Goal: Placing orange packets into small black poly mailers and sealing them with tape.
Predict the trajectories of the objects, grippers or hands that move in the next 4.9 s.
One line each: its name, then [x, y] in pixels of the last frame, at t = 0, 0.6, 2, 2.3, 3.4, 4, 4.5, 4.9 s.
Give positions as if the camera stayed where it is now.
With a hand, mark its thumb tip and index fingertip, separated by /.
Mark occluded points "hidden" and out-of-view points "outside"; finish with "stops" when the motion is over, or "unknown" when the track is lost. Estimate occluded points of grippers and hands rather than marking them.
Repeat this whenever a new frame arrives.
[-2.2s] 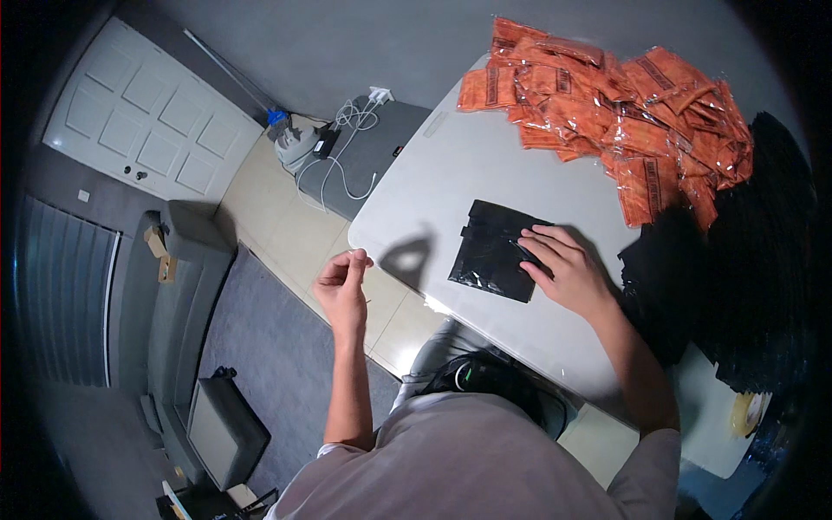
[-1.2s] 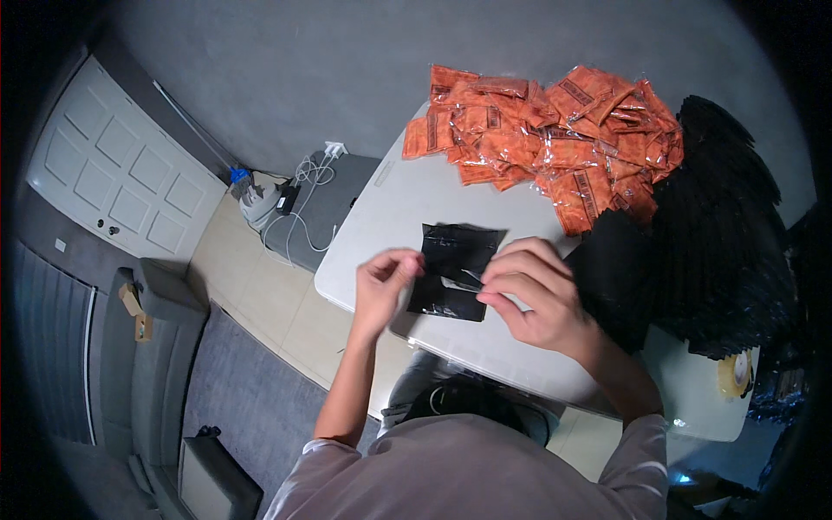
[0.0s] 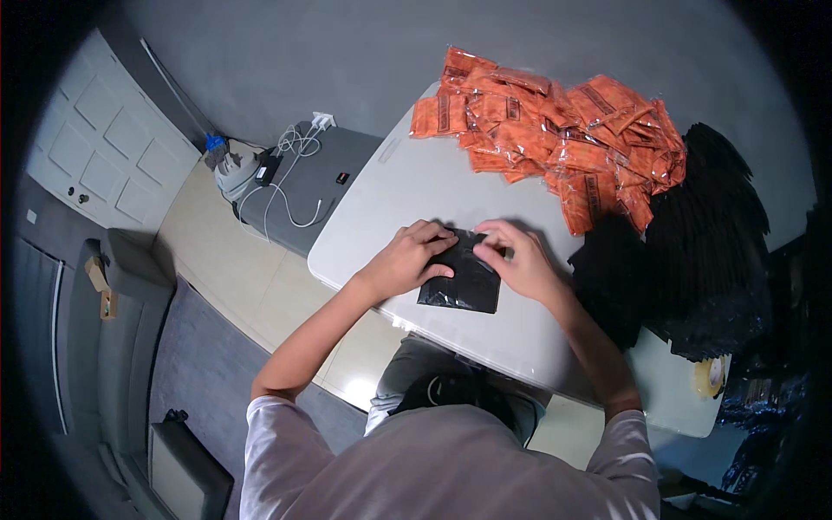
left hand: [451, 276]/[455, 243] [454, 274]/[455, 231] [460, 244]/[447, 239] [465, 257]/[456, 219] [462, 276]/[451, 261] [458, 283]/[455, 254] [460, 281]/[449, 245] [458, 284]/[457, 241]
right hand: [477, 256]/[477, 231] [492, 219]/[486, 234] [476, 239]/[478, 230] [485, 228]/[478, 224] [503, 213]/[504, 210] [473, 232]/[477, 248] [476, 234]/[479, 246] [478, 237]/[485, 247]

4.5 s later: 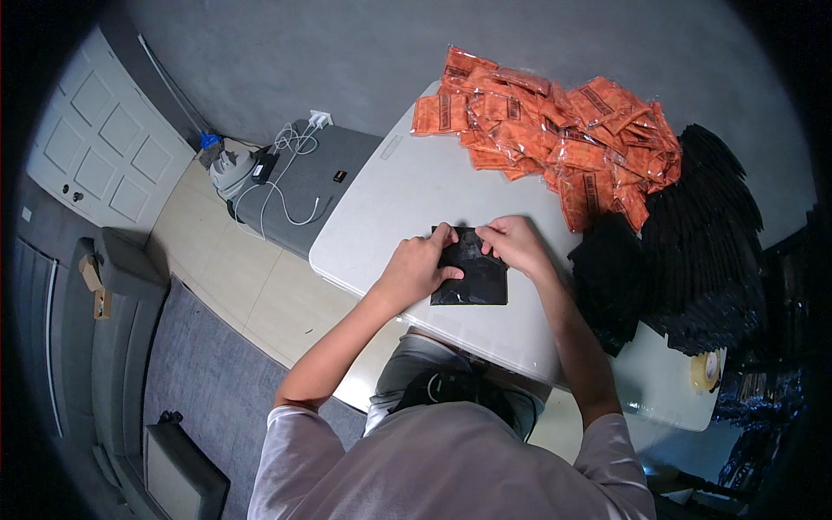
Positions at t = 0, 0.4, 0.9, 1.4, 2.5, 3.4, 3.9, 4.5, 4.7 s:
black poly mailer: [469, 266] [468, 267] [469, 267] [465, 266] [471, 269] [470, 250] stops
left hand: [462, 276]/[451, 240] [460, 279]/[459, 236] [455, 279]/[464, 246] [450, 273]/[449, 234] [456, 277]/[453, 234] [509, 247]/[493, 203] [511, 244]/[483, 204] [507, 245]/[493, 210] [502, 241]/[488, 207]
right hand: [477, 230]/[479, 243] [479, 233]/[485, 244] [482, 244]/[502, 236] [447, 314]/[467, 245] [465, 272]/[456, 238] [445, 263]/[460, 213] [449, 275]/[459, 221] stops

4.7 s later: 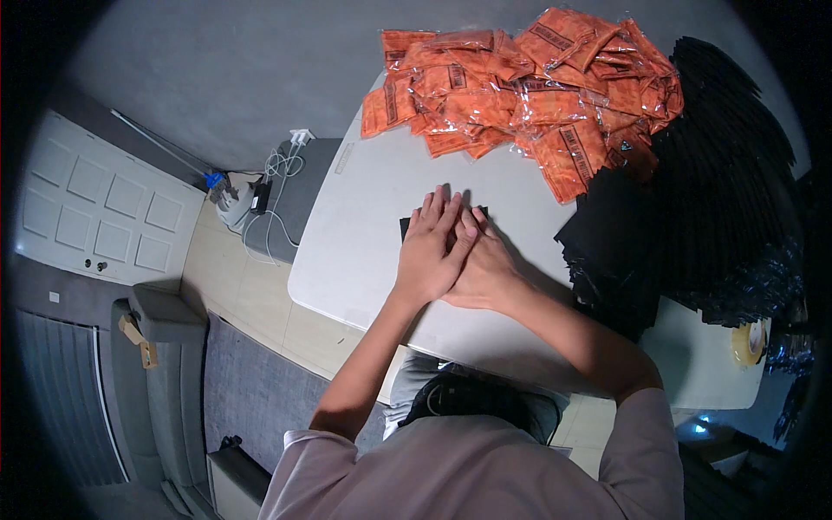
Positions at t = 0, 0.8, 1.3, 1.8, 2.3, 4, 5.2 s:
black poly mailer: [445, 252] [456, 261] [453, 259] [444, 259] [451, 262] [716, 190] hidden
left hand: [474, 232]/[456, 195] [468, 182]/[467, 154] [487, 249]/[458, 210] [459, 251]/[420, 207] [482, 246]/[448, 206] [343, 357]/[354, 316] [383, 350]/[401, 325]
right hand: [429, 282]/[427, 213] [442, 304]/[483, 278] [445, 282]/[435, 228] [440, 284]/[441, 218] [451, 289]/[446, 218] [770, 331]/[774, 271] unknown

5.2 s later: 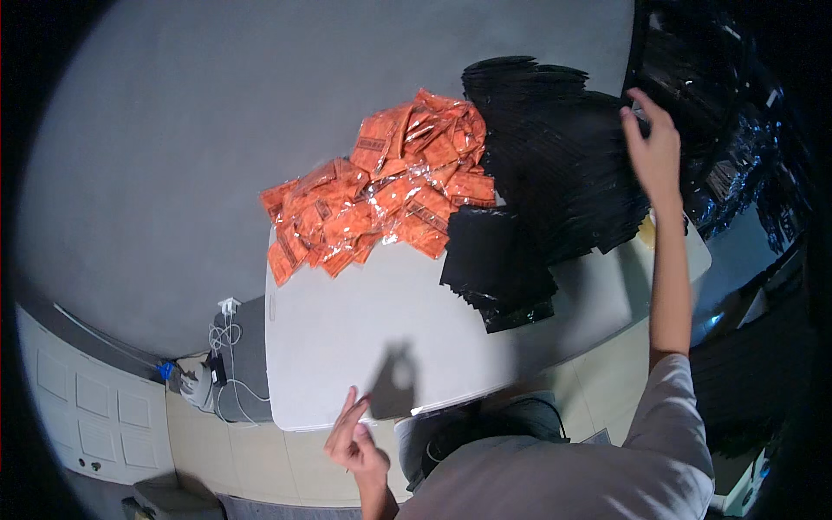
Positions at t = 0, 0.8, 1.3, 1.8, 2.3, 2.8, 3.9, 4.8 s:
black poly mailer: hidden [426, 248] [370, 340] [377, 344] [370, 344] [364, 344] [309, 345] [309, 345]
orange packet in clear wrap: [426, 222] [426, 222] [426, 222] [426, 222] [426, 222] [424, 225] [389, 338] [376, 353]
left hand: [360, 417]/[367, 398] [408, 396]/[393, 371] [380, 347]/[362, 318] unknown
right hand: [620, 116]/[627, 100] [421, 295]/[406, 284] [421, 367]/[405, 368] [417, 371]/[403, 372] [422, 281]/[449, 270] [441, 286]/[472, 266] [379, 317]/[370, 295] [385, 365]/[372, 319]

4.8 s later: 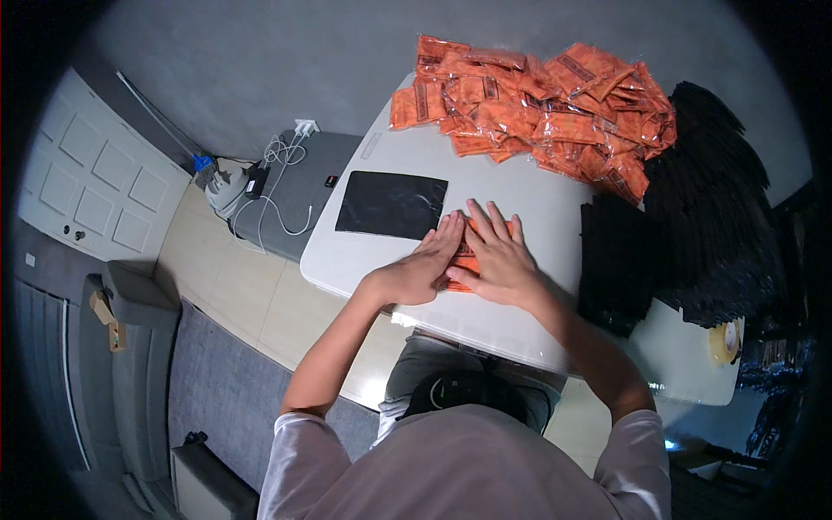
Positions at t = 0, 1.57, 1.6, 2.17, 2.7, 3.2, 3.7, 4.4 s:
orange packet in clear wrap: [465, 257] [462, 243] [465, 242] [489, 261] [492, 255] [508, 248] [507, 255] [510, 241]
left hand: [445, 278]/[459, 217] [413, 283]/[413, 274] [417, 280]/[417, 270] [468, 286]/[469, 269] [476, 284]/[460, 260] [480, 279]/[471, 259] [469, 257]/[468, 249] [458, 230]/[461, 224]
right hand: [453, 272]/[467, 220] [492, 264]/[480, 231] [491, 264]/[480, 231] [493, 290]/[499, 254] [518, 276]/[522, 255] [521, 273]/[522, 256] [521, 270]/[517, 252] [515, 237]/[514, 224]

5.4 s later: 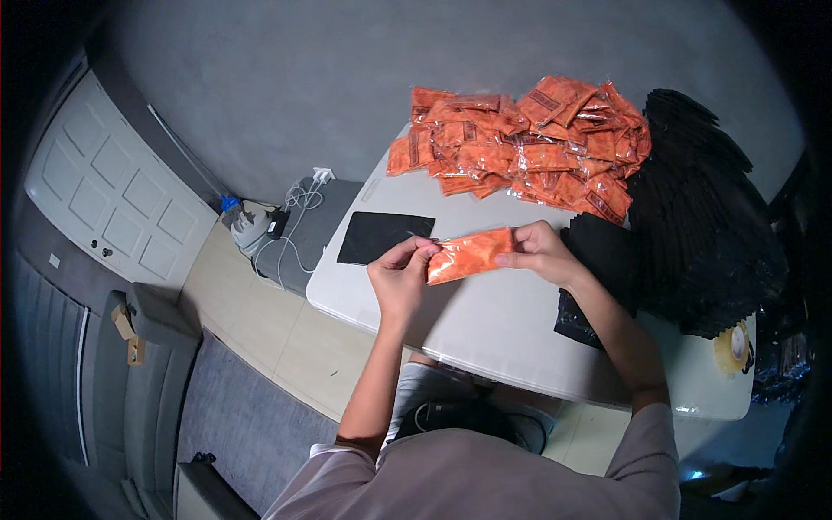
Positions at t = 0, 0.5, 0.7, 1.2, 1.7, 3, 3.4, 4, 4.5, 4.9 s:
black poly mailer: [385, 239] [388, 236] [388, 237] [389, 237] [395, 253] [419, 235] [418, 236] [430, 244] [475, 252] [499, 273]
orange packet in clear wrap: [471, 255] [483, 251] [488, 256] [480, 242] [466, 245] [477, 249] [475, 249] [481, 255] [487, 261] [495, 264]
left hand: [428, 242]/[430, 243] [435, 258]/[409, 239] [434, 259]/[412, 241] [419, 253]/[411, 250] [418, 241]/[415, 248] [434, 246]/[422, 245] [457, 244]/[447, 240] [483, 241]/[473, 238] [460, 209]/[471, 220] [480, 264]/[477, 246]
right hand: [494, 262]/[497, 261] [501, 253]/[504, 241] [509, 261]/[511, 250] [501, 247]/[507, 237] [494, 259]/[495, 247] [497, 260]/[498, 247] [488, 264]/[489, 251] [494, 271]/[494, 256] [514, 281]/[504, 238] [521, 279]/[511, 238]

